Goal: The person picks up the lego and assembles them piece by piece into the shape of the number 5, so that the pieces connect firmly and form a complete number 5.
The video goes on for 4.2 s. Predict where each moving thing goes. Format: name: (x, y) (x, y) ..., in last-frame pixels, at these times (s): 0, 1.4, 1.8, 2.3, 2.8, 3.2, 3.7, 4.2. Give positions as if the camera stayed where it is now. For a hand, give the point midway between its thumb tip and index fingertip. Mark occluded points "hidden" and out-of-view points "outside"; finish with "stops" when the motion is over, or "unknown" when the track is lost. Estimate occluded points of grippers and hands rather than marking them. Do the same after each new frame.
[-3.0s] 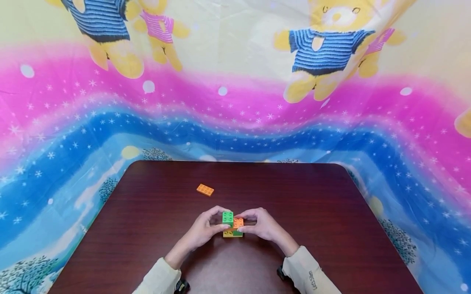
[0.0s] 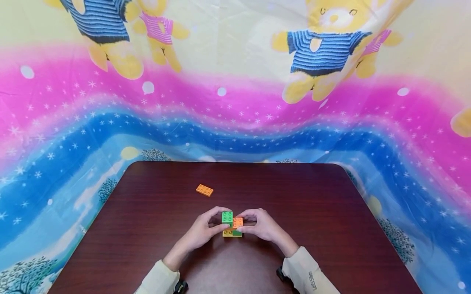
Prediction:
flat orange lego plate: (205, 190) (205, 190) (207, 193) (207, 192) (208, 190) (211, 190) (214, 191) (221, 195)
left hand: (232, 220) (203, 186) (205, 192) (205, 195) (205, 193) (208, 193) (213, 195) (219, 199)

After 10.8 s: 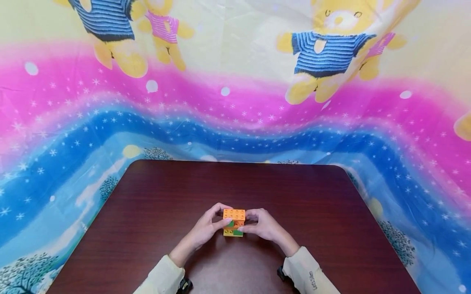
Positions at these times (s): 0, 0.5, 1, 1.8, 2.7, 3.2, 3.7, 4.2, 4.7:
green, orange and yellow lego assembly: (234, 227) (234, 227) (233, 227) (234, 227) (233, 224) (233, 218) (233, 212) (234, 207) (234, 201)
flat orange lego plate: (234, 214) (234, 214) (234, 214) (234, 214) (234, 209) (234, 199) (234, 194) (234, 188) (234, 183)
left hand: (235, 216) (235, 216) (234, 216) (234, 216) (234, 211) (232, 201) (231, 197) (231, 191) (230, 186)
right hand: (241, 225) (241, 224) (240, 225) (240, 224) (238, 223) (239, 215) (239, 210) (241, 204) (241, 198)

